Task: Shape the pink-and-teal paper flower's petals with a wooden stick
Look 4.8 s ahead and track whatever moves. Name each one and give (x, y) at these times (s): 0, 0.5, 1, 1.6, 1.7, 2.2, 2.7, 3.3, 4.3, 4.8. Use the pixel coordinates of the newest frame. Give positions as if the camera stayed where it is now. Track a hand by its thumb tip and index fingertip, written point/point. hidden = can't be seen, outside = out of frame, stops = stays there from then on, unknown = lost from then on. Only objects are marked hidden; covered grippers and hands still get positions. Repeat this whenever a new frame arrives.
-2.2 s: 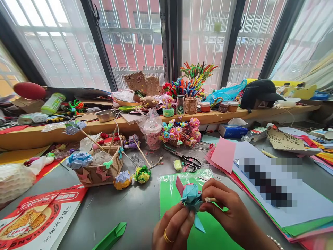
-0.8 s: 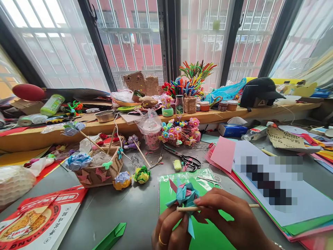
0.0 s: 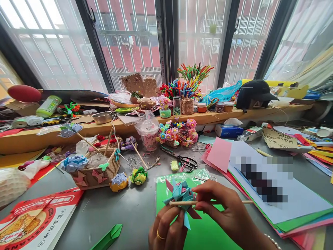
wooden stick: (211, 203) (210, 204) (209, 204) (221, 197) (216, 198) (212, 198) (213, 198) (213, 197) (213, 199) (206, 204)
left hand: (179, 215)/(184, 217) (180, 215)/(186, 219) (183, 219)/(186, 219) (179, 211)/(186, 205) (179, 210)/(185, 206) (178, 208)/(184, 206) (178, 215)/(187, 207) (179, 206)/(185, 206) (178, 209)/(187, 207) (186, 218)/(168, 175)
right hand: (197, 204)/(192, 195) (194, 204)/(195, 207) (192, 206)/(198, 208) (194, 206)/(191, 210) (194, 208)/(191, 210) (192, 205)/(188, 208) (191, 202)/(191, 212) (191, 203)/(191, 208) (192, 205)/(189, 205) (192, 207)/(192, 214)

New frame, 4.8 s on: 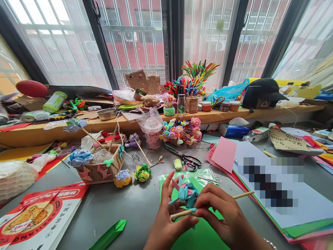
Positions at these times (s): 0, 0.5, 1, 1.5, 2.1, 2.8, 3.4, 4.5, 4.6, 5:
pink-and-teal paper flower: (188, 195) (188, 196) (194, 192) (192, 191) (188, 188) (194, 190) (189, 196) (190, 202) stops
wooden stick: (212, 205) (214, 204) (220, 206) (218, 203) (225, 206) (220, 210) (217, 218) (218, 221) (218, 220) (218, 218)
left hand: (191, 217)/(172, 173) (195, 220)/(180, 185) (195, 213)/(176, 183) (199, 212)/(198, 217) (195, 206)/(200, 210) (199, 207)/(201, 217) (197, 209)/(172, 180) (196, 212)/(190, 192) stops
right hand: (198, 207)/(198, 213) (200, 205)/(198, 211) (204, 208)/(200, 211) (205, 203)/(201, 207) (208, 210)/(207, 193) (208, 200)/(204, 206) (204, 203)/(199, 211) (207, 216)/(196, 214) (207, 215)/(196, 212) (202, 213)/(198, 213)

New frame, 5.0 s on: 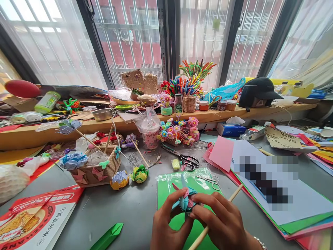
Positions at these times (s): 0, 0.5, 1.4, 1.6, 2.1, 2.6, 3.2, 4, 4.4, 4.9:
pink-and-teal paper flower: (186, 201) (185, 199) (190, 213) (190, 215) (186, 205) (179, 204) (178, 209) (176, 210) (178, 203) (179, 222)
wooden stick: (215, 218) (217, 207) (215, 211) (216, 211) (218, 206) (218, 213) (222, 214) (221, 214) (215, 209) (213, 207)
left hand: (192, 212)/(188, 193) (192, 212)/(184, 188) (199, 235)/(192, 205) (199, 238)/(193, 207) (192, 222)/(187, 196) (194, 223)/(181, 188) (182, 216)/(183, 195) (181, 217)/(182, 197) (180, 206)/(178, 186) (191, 219)/(193, 217)
right hand: (200, 213)/(196, 213) (201, 206)/(198, 202) (198, 211)/(203, 220) (199, 211)/(204, 221) (201, 205)/(203, 210) (200, 207)/(197, 209) (199, 216)/(196, 216) (200, 219)/(193, 218) (196, 205)/(194, 209) (195, 209)/(195, 217)

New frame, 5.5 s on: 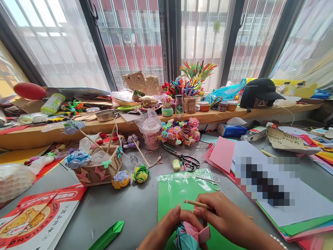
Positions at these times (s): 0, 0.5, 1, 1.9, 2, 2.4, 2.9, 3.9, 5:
pink-and-teal paper flower: (188, 237) (190, 238) (179, 200) (178, 196) (178, 196) (180, 199) (182, 202) (185, 211) (191, 218)
wooden stick: (216, 209) (216, 210) (214, 176) (203, 187) (202, 188) (207, 199) (204, 199) (200, 204) (201, 204)
left hand: (178, 200)/(206, 244) (189, 211)/(206, 249) (189, 209)/(182, 188) (186, 202)/(175, 184) (186, 202)/(174, 184) (187, 203)/(177, 187) (185, 204)/(178, 189) (186, 211)/(182, 200) (189, 207)/(194, 213)
right hand: (195, 208)/(204, 223) (193, 211)/(204, 228) (209, 175)/(200, 175) (201, 190)/(192, 179) (203, 191)/(192, 180) (196, 194)/(190, 192) (194, 198)/(197, 206) (194, 202)/(202, 221) (189, 200)/(194, 218)

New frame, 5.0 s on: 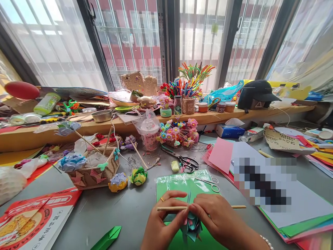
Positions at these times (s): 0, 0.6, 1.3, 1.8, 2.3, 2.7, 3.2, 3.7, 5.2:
pink-and-teal paper flower: (191, 222) (188, 219) (189, 209) (186, 206) (187, 207) (189, 207) (191, 208) (192, 210) (187, 203)
wooden stick: (201, 208) (202, 204) (205, 197) (199, 199) (204, 197) (206, 197) (208, 200) (210, 200) (204, 199)
left hand: (189, 211)/(194, 216) (183, 204)/(187, 207) (193, 216)/(180, 186) (190, 213)/(180, 189) (191, 213)/(179, 189) (194, 214)/(183, 192) (193, 214)/(183, 189) (195, 216)/(184, 191) (187, 209)/(178, 188)
right hand: (189, 203)/(194, 222) (197, 211)/(185, 205) (200, 196)/(193, 198) (192, 198)/(194, 201) (196, 194)/(194, 200) (200, 195)/(195, 200) (200, 201)/(192, 199) stops

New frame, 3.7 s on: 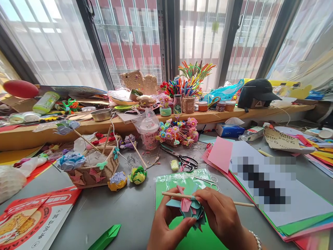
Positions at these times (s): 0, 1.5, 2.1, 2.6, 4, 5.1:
pink-and-teal paper flower: (191, 208) (185, 202) (186, 201) (186, 202) (183, 199) (182, 199)
wooden stick: (208, 199) (203, 198) (203, 197) (199, 201) (207, 191) (207, 198)
left hand: (193, 215)/(183, 190) (186, 208)/(177, 187) (187, 207)/(178, 186) (188, 213)/(181, 188) (189, 208)/(181, 185) (190, 209)/(180, 183)
right hand: (200, 198)/(192, 199) (198, 198)/(191, 199) (195, 197)/(191, 197) (193, 203)/(195, 206) (193, 192)/(193, 195) (191, 196)/(191, 211)

